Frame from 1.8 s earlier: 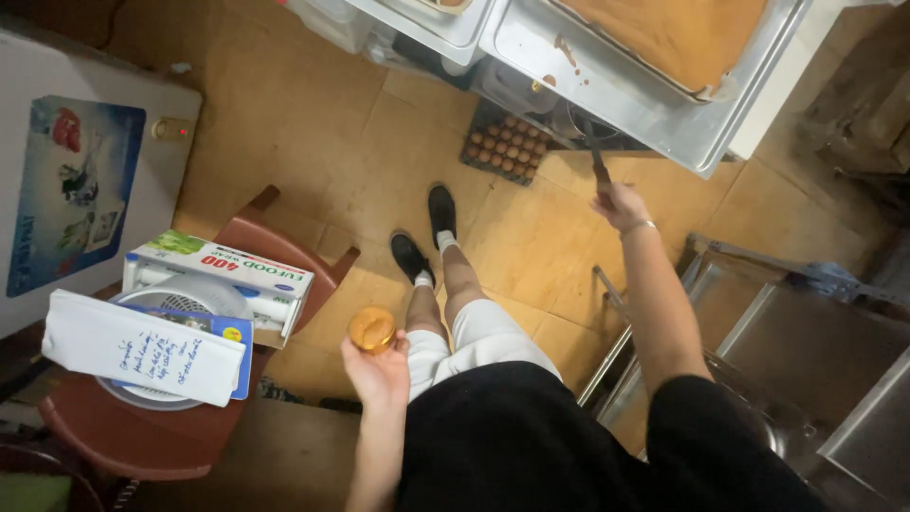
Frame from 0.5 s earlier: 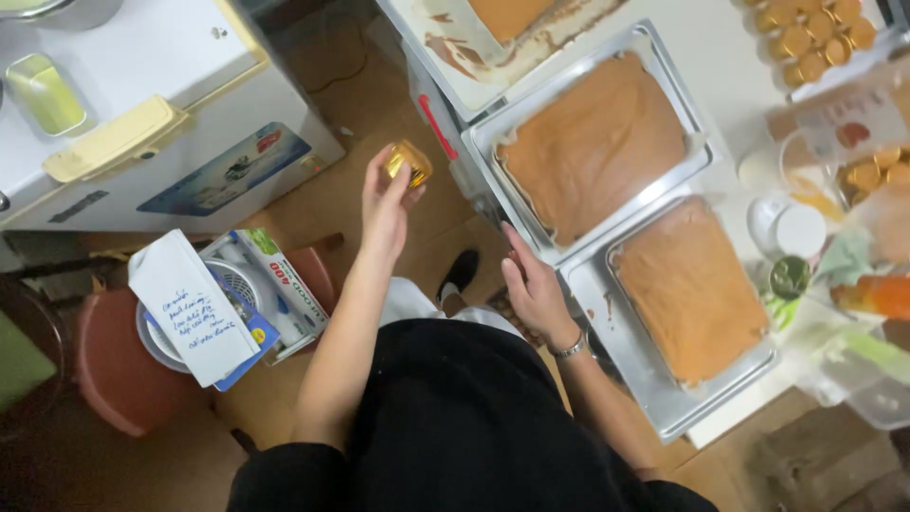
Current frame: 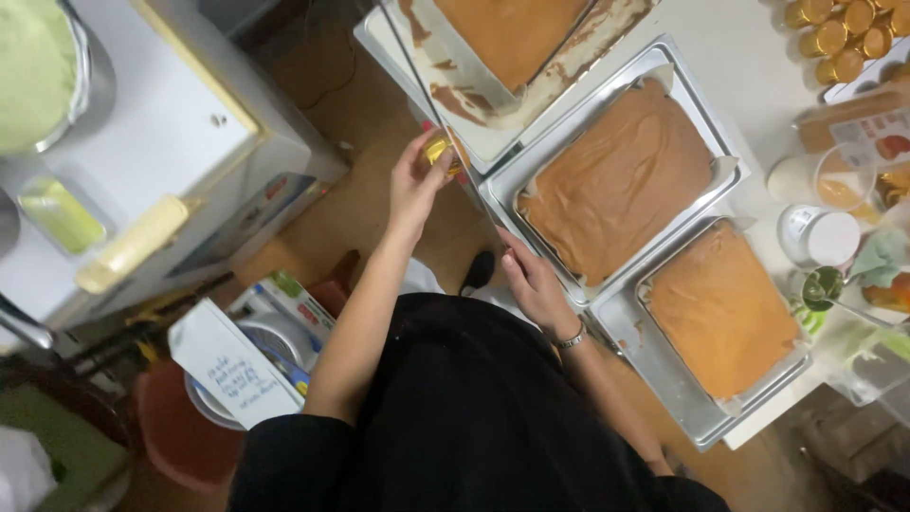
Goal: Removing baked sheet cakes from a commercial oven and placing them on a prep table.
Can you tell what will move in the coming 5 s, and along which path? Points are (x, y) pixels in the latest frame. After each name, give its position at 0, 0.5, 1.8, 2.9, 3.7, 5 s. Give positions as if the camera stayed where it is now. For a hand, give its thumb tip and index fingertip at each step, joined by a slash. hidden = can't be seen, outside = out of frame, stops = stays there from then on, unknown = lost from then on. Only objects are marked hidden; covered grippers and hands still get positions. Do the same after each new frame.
cupcake in gold foil cup: (442, 152) (438, 90) (436, 80) (431, 76) (432, 82) (424, 87)
long knife with red handle: (452, 142) (450, 91) (452, 90) (448, 95) (448, 101) (440, 101)
left hand: (448, 155)/(440, 131) (439, 90)/(440, 72) (437, 80)/(437, 65) (431, 72)/(432, 62) (429, 73)/(432, 66) (411, 70)/(426, 75)
right hand: (504, 260)/(500, 229) (473, 200)/(477, 173) (460, 168)/(466, 139) (453, 151)/(459, 125) (457, 158)/(462, 136) (456, 165)/(462, 142)

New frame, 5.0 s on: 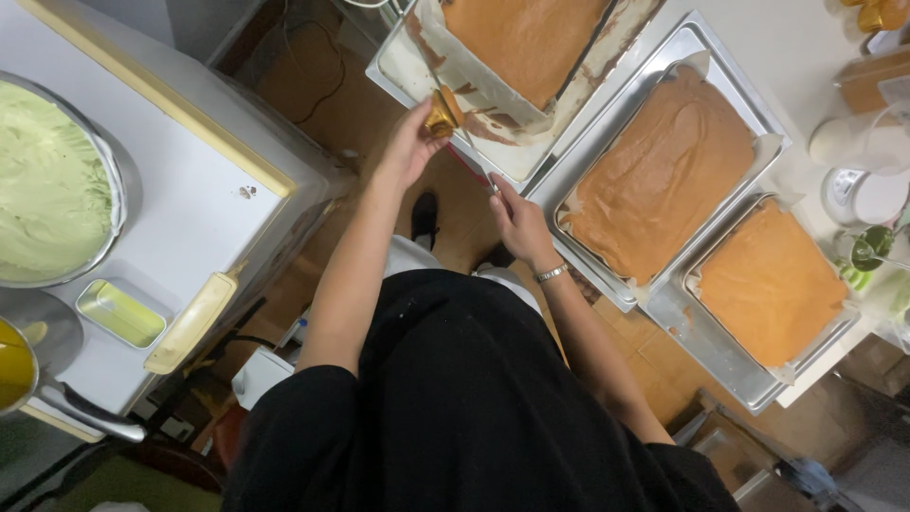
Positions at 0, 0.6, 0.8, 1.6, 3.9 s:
cupcake in gold foil cup: (441, 115) (439, 117) (436, 121) (453, 184) hidden
long knife with red handle: (455, 121) (456, 116) (457, 111) (420, 92) (479, 79)
left hand: (425, 101)/(440, 101) (426, 92)/(444, 103) (419, 97)/(447, 112) (420, 118)/(470, 156) (685, 145)/(684, 157)
right hand: (493, 199)/(494, 172) (496, 200)/(499, 171) (497, 195)/(500, 164) (479, 173)/(482, 138) outside

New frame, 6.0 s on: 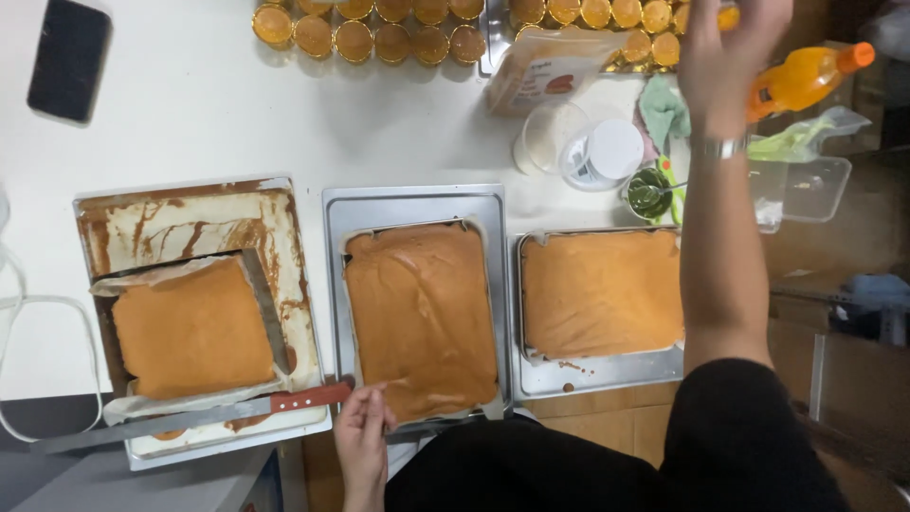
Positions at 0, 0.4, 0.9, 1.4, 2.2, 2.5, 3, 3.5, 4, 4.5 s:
long knife with red handle: (199, 418) (199, 418) (199, 418) (199, 418) (213, 452) (241, 390) (321, 320) (305, 339) (302, 330) (302, 330)
left hand: (371, 397)/(386, 400) (329, 432)/(356, 443) outside outside outside outside outside outside outside (342, 456)/(342, 450)
right hand: outside/(722, 3) (549, 309)/(540, 288) outside outside (290, 500)/(287, 486) outside/(318, 503) (314, 468)/(332, 450) (297, 506)/(305, 469) outside/(400, 511) (502, 396)/(504, 392)

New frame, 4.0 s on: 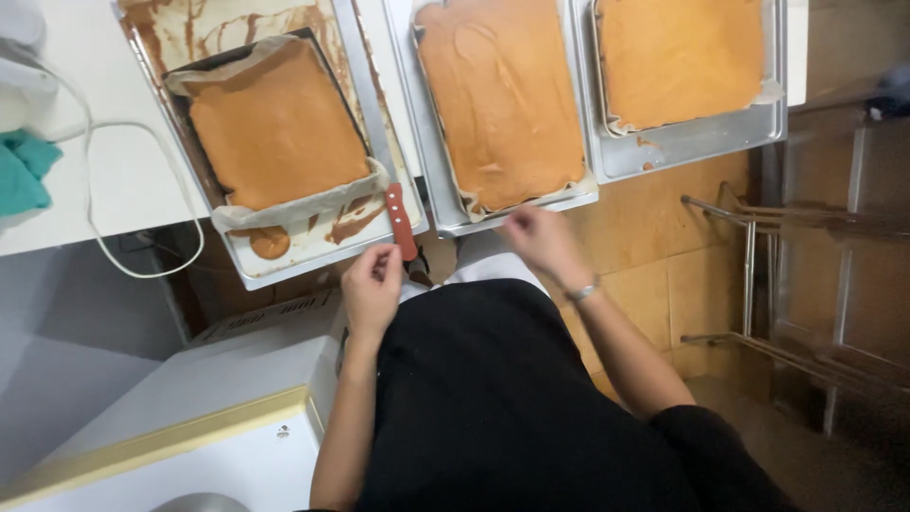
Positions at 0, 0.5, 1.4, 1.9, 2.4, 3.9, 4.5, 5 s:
teal cloth: (24, 171) (24, 171) (24, 171) (24, 171) (24, 171) hidden (49, 175) (262, 220)
left hand: (394, 249)/(392, 248) (452, 166)/(449, 167) (461, 115)/(453, 109) (469, 117)/(466, 121) (477, 154)/(471, 163) (398, 306)/(406, 303) (68, 173)/outside unknown
right hand: (506, 223)/(511, 223) (609, 108)/(608, 110) (603, 69)/(600, 60) (599, 88)/(602, 93) (607, 1)/(609, 8) (637, 214)/(635, 223) (593, 295)/(587, 297) (620, 263)/(622, 274)

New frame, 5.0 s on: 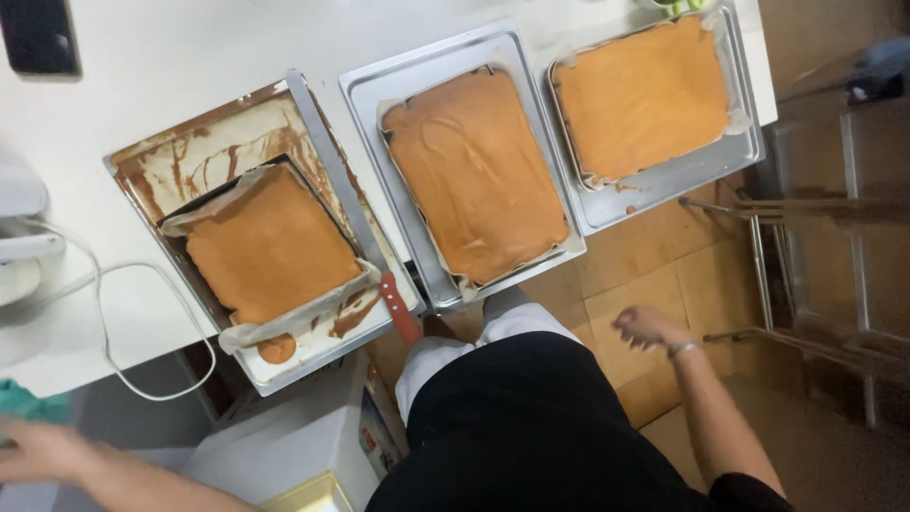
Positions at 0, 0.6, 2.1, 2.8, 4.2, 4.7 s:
steel tray with large brown sheet cake: (472, 171) (472, 171) (471, 138) (466, 152) (469, 90) (465, 95)
teal cloth: (260, 297) (506, 263) (468, 201) (472, 271) (502, 243) (496, 243)
pale green cloth: outside outside outside (478, 17) outside outside
right hand: (614, 320)/(618, 329) outside outside (473, 19)/(474, 7) outside outside

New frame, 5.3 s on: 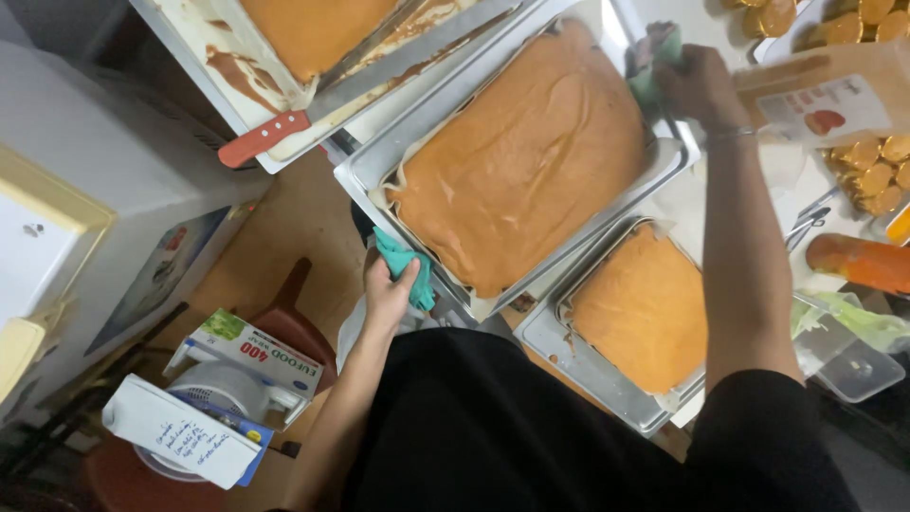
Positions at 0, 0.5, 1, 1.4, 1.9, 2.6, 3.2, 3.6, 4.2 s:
stained tray with square cake: (310, 40) (310, 40) (310, 40) (321, 2) outside outside outside outside outside
teal cloth: (405, 267) (317, 270) (155, 95) (162, 74) (156, 44) (122, 21) (187, 77) (219, 69) (172, 67)
pale green cloth: (653, 68) (682, 8) outside outside outside outside outside outside outside
left hand: (417, 261)/(414, 258) (324, 269)/(323, 265) (141, 92)/(135, 90) (172, 60)/(175, 66) (158, 24)/(164, 33) outside/(119, 6) (145, 58)/(170, 64) (208, 46)/(209, 55) (137, 63)/(165, 61)
right hand: (657, 70)/(665, 68) outside outside outside outside outside outside outside outside

